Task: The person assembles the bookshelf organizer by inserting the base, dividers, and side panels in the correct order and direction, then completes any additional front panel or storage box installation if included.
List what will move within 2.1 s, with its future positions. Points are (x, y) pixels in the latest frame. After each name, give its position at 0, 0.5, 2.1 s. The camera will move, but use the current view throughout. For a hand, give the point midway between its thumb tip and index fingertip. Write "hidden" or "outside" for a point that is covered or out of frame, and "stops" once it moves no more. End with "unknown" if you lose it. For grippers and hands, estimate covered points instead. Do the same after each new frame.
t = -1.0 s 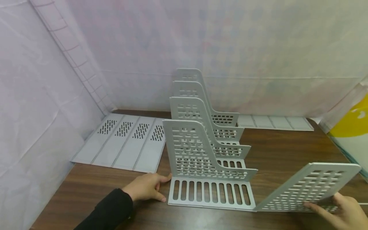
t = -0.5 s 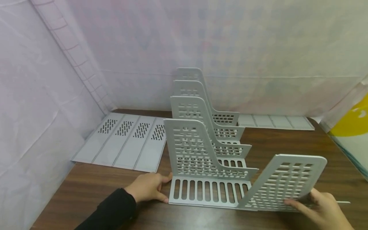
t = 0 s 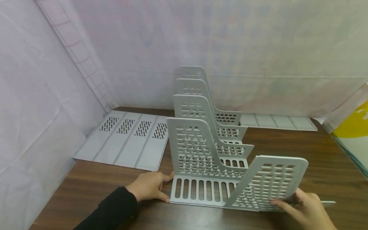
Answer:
gray perforated side panel: (270, 187) (254, 183) hidden
right hand: (272, 196) (257, 192) unknown

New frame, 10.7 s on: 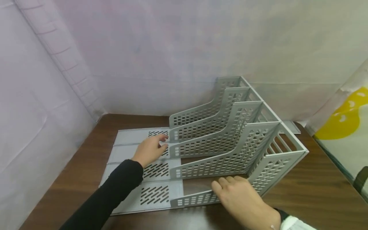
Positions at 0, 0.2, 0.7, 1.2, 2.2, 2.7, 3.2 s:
left hand: (168, 141) (167, 133) (169, 138) (167, 138) (167, 121) (174, 120) unknown

